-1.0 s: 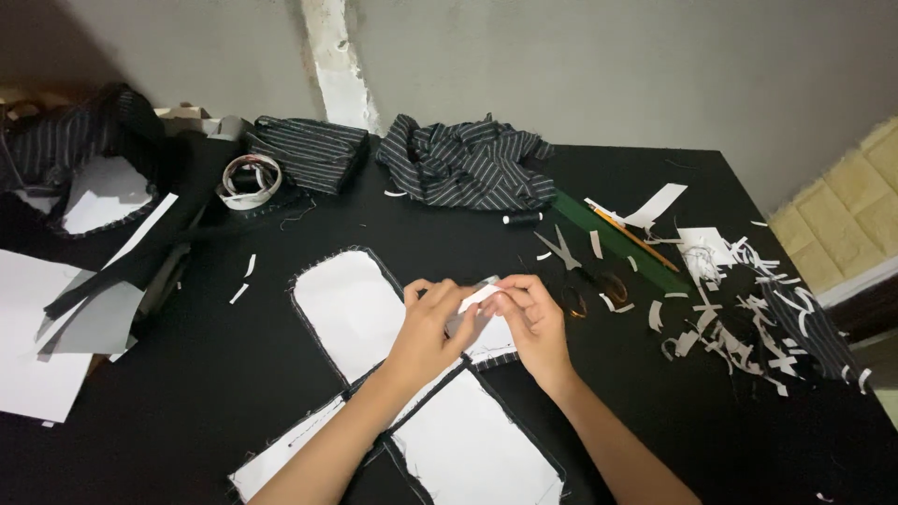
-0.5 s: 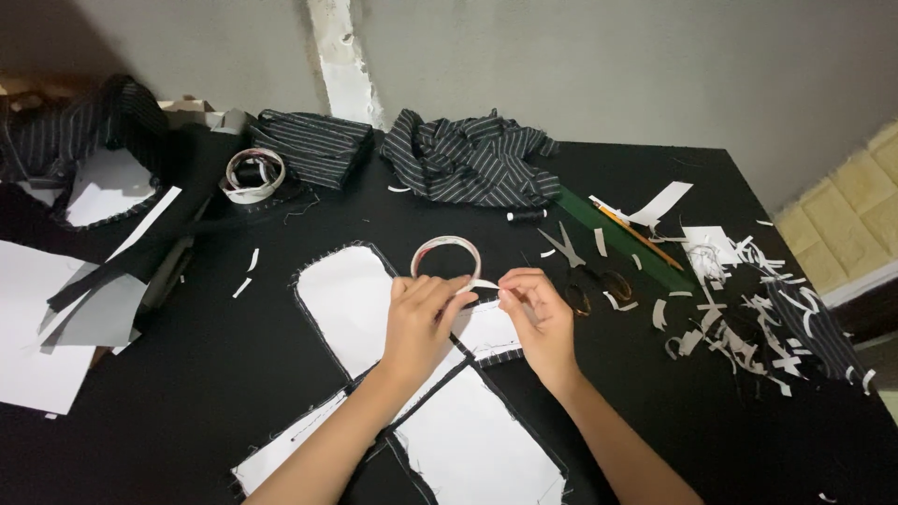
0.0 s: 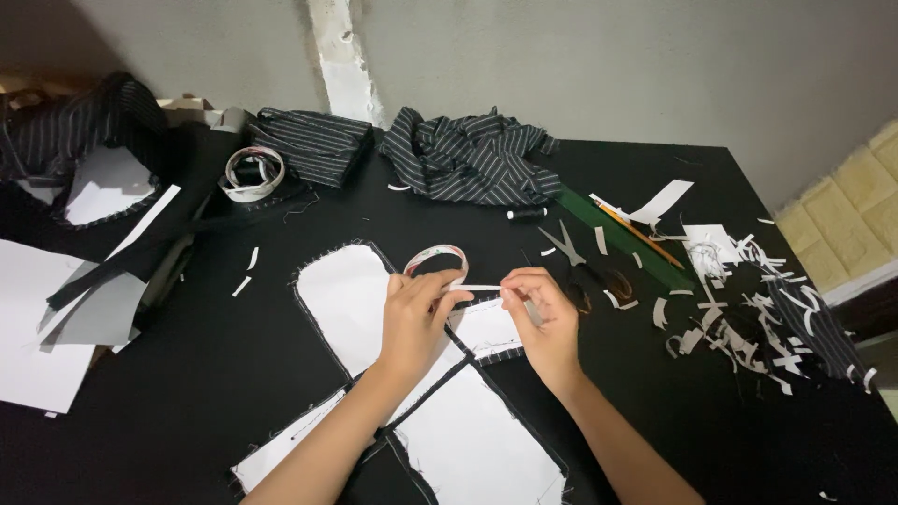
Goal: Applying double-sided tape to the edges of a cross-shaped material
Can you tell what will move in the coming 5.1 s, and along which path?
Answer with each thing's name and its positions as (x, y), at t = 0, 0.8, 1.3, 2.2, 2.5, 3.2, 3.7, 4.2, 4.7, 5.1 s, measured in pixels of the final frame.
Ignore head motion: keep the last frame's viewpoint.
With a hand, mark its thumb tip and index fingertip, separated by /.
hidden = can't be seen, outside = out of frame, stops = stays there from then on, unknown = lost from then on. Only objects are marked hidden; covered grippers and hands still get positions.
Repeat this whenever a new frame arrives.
thin roll of double-sided tape: (436, 269) (399, 276) (391, 277) (449, 268) (446, 267) (284, 262) (278, 270) stops
scissors with orange and black handles: (581, 264) (581, 264) (579, 270) (497, 307) (498, 306) (525, 281) (505, 296) (519, 284) (492, 317) (487, 315)
short white strip of tape: hidden (433, 226) (423, 221) (487, 259) (472, 254) (500, 236) (500, 236) (444, 233) (448, 252) (450, 258)
left hand: (474, 294)/(463, 278) (413, 261)/(420, 245) (402, 259)/(409, 242) (453, 285)/(462, 273) (449, 284)/(459, 273) (289, 277)/(301, 269) (443, 285)/(446, 277) (450, 252)/(449, 244) (453, 272)/(448, 256) (447, 270)/(446, 262)
right hand: (504, 291)/(503, 286) (579, 284)/(606, 285) (590, 294)/(621, 279) (478, 334)/(519, 329) (474, 336)/(506, 340) (529, 297)/(556, 268) (534, 316)/(527, 276) (529, 312)/(545, 272) (467, 335)/(493, 345) (466, 332)/(490, 341)

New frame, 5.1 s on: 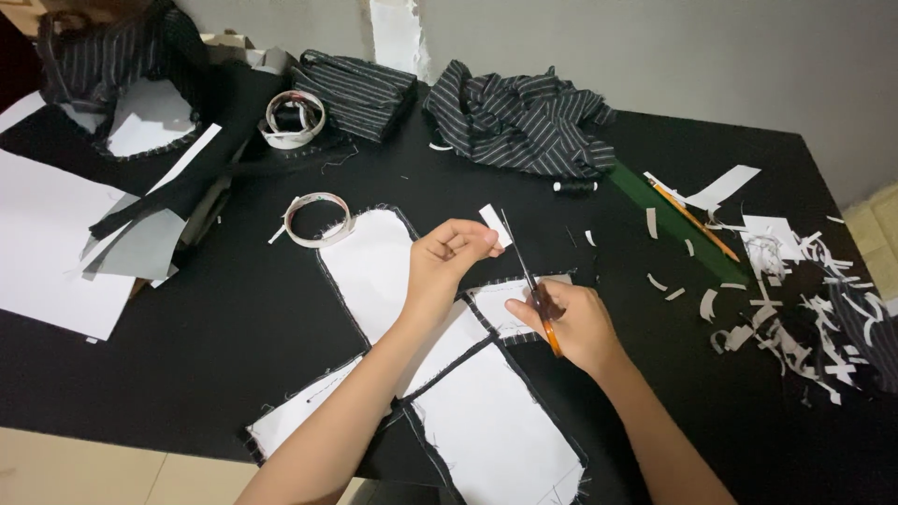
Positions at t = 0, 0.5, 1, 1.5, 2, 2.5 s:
left hand: (494, 237)/(492, 229) (486, 234)/(487, 232) (501, 240)/(505, 240) stops
right hand: (505, 304)/(528, 316) (509, 305)/(529, 315) (509, 318)/(526, 320) (518, 318)/(537, 335) (516, 319)/(538, 342) (512, 319)/(540, 346)

